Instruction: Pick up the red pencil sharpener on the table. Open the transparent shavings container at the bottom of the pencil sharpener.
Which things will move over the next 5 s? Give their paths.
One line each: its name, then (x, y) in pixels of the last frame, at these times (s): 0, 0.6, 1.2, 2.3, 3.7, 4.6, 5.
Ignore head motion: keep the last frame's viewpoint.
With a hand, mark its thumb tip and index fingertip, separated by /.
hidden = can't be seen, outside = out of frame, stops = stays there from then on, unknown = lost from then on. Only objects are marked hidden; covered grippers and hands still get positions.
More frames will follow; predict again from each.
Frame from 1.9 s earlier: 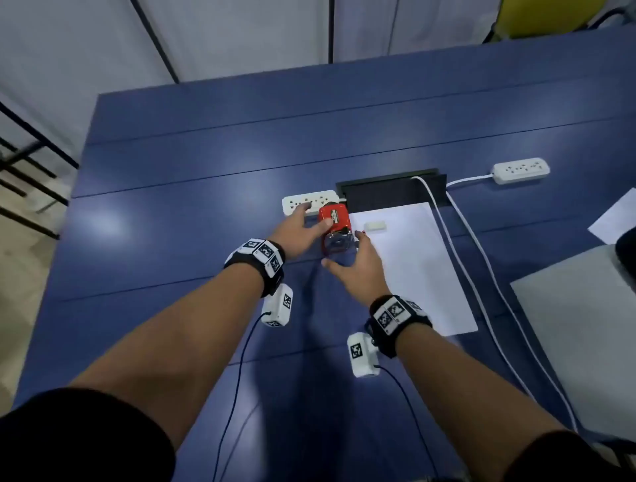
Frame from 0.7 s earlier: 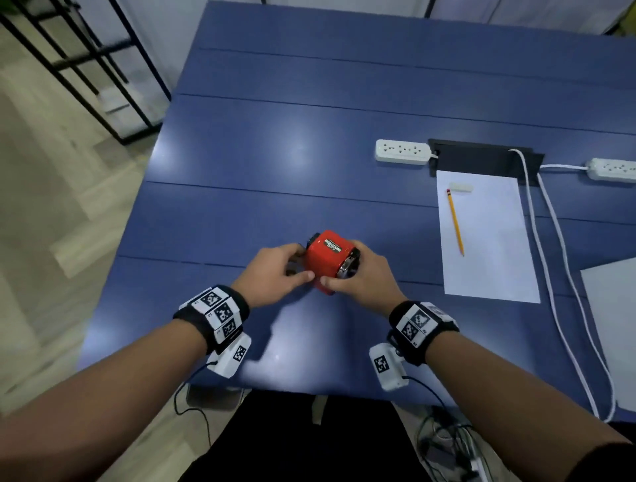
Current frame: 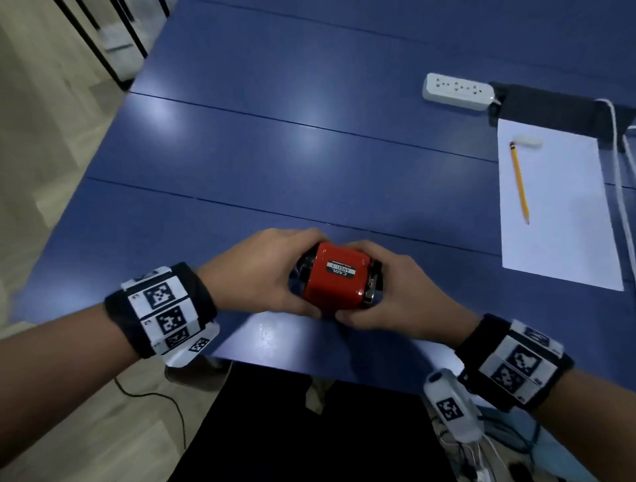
red pencil sharpener: (338, 277) (335, 294) (330, 308) (337, 301) (335, 305) stops
left hand: (323, 317)/(329, 256) (321, 348)/(322, 260) (311, 350)/(298, 309) (318, 319)/(310, 308) (317, 334)/(364, 284) (311, 329)/(359, 285) (312, 337)/(360, 290)
right hand: (345, 316)/(340, 258) (339, 337)/(338, 273) (324, 334)/(307, 266) (330, 330)/(310, 270) (343, 352)/(376, 294) (327, 343)/(364, 314) (329, 353)/(371, 303)

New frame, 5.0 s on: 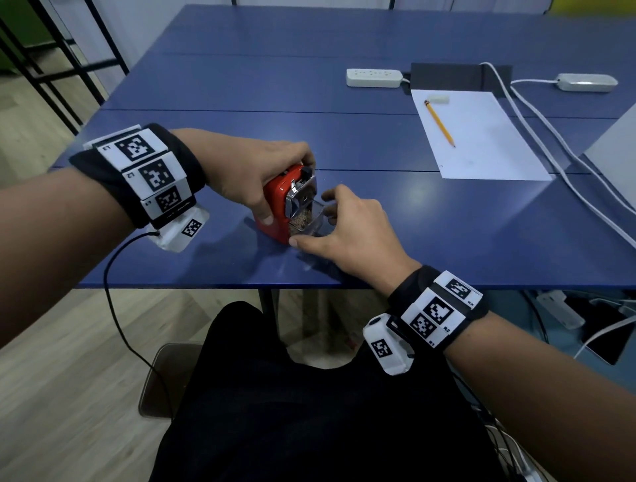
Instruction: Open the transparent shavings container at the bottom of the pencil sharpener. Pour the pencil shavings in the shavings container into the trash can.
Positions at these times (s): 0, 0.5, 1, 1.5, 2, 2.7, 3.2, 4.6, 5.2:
red pencil sharpener: (289, 203) (289, 204) (290, 201) (290, 202) (301, 188) (289, 185) (289, 185) hidden hidden
transparent shavings container: (305, 222) (306, 223) (306, 220) (326, 229) (333, 243) (278, 262) (153, 312) (111, 356) (165, 365)
left hand: (269, 230)/(306, 178) (277, 233)/(304, 181) (276, 232)/(302, 182) (279, 230)/(305, 180) (284, 218)/(317, 126) (278, 293)/(273, 230) (158, 348)/(142, 284) (110, 383)/(101, 340) (105, 349)/(114, 341)
right hand: (287, 240)/(324, 204) (294, 234)/(322, 209) (277, 235)/(314, 211) (307, 242)/(342, 224) (316, 262)/(337, 219) (281, 292)/(280, 234) (170, 330)/(180, 267) (125, 346)/(130, 349) (173, 358)/(175, 355)

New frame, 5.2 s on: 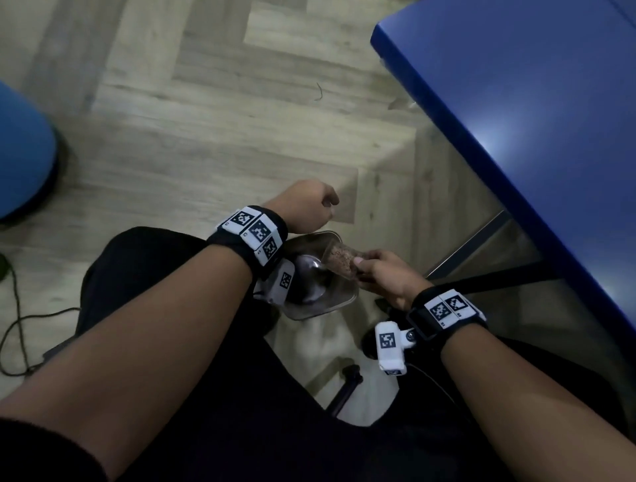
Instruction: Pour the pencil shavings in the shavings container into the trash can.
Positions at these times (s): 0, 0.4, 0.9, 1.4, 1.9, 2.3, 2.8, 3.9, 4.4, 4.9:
transparent shavings container: (341, 260) (331, 269) (329, 265) (332, 265) (325, 265) (324, 267) (316, 268) (314, 269) (334, 264) (373, 259)
left hand: (331, 206)/(335, 200) (315, 199)/(323, 200) (301, 183)/(312, 182) (298, 181)/(311, 181) (300, 182)/(310, 183) (300, 183)/(310, 187) (301, 184)/(313, 184) (305, 183)/(321, 181) (308, 199)/(323, 192) (354, 294)/(373, 214)
right hand: (353, 262)/(355, 261) (327, 270)/(341, 266) (330, 275)/(343, 265) (335, 280)/(345, 268) (328, 280)/(335, 268) (333, 281)/(337, 270) (331, 284)/(332, 270) (327, 283)/(326, 266) (331, 263)/(343, 261) (387, 251)/(382, 261)

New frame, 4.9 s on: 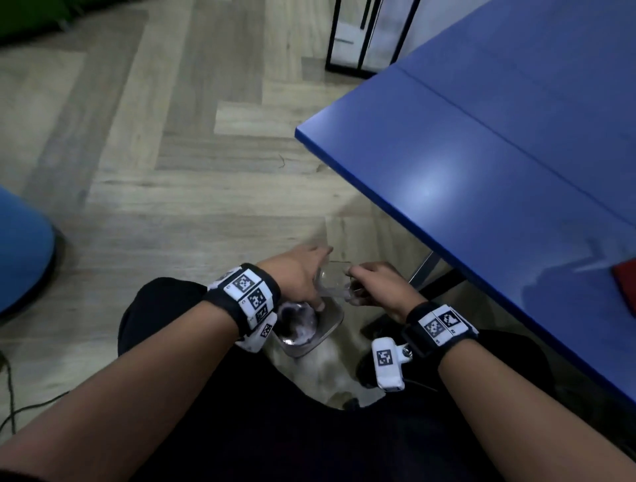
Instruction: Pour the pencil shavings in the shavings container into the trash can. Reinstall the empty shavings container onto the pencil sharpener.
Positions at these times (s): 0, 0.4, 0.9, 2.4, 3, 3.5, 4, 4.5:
red pencil sharpener: (627, 283) (627, 283) (627, 283) outside stops
transparent shavings container: (335, 280) (353, 290) (496, 358) outside outside outside outside outside
left hand: (323, 309)/(329, 245) (339, 321)/(346, 269) (480, 403)/(494, 325) outside outside outside outside outside
right hand: (344, 271)/(344, 281) (370, 284)/(363, 282) (507, 419)/(522, 325) outside outside outside outside outside

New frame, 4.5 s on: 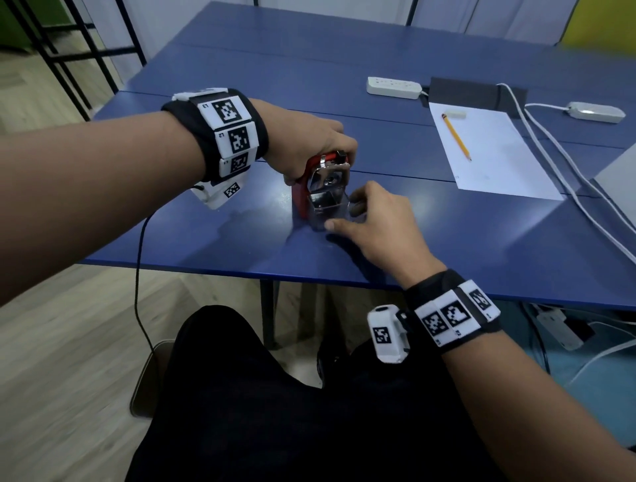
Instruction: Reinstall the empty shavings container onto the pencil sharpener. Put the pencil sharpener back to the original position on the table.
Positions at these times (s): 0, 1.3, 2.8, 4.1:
red pencil sharpener: (322, 185) (324, 185) (385, 173) (425, 91)
transparent shavings container: (329, 212) (325, 206) (379, 208) hidden
left hand: (282, 185)/(339, 169) (283, 185)/(339, 168) (383, 141)/(364, 173) (332, 223)/(327, 186)
right hand: (323, 224)/(353, 204) (322, 210)/(338, 184) (357, 192)/(394, 175) (409, 95)/(438, 89)

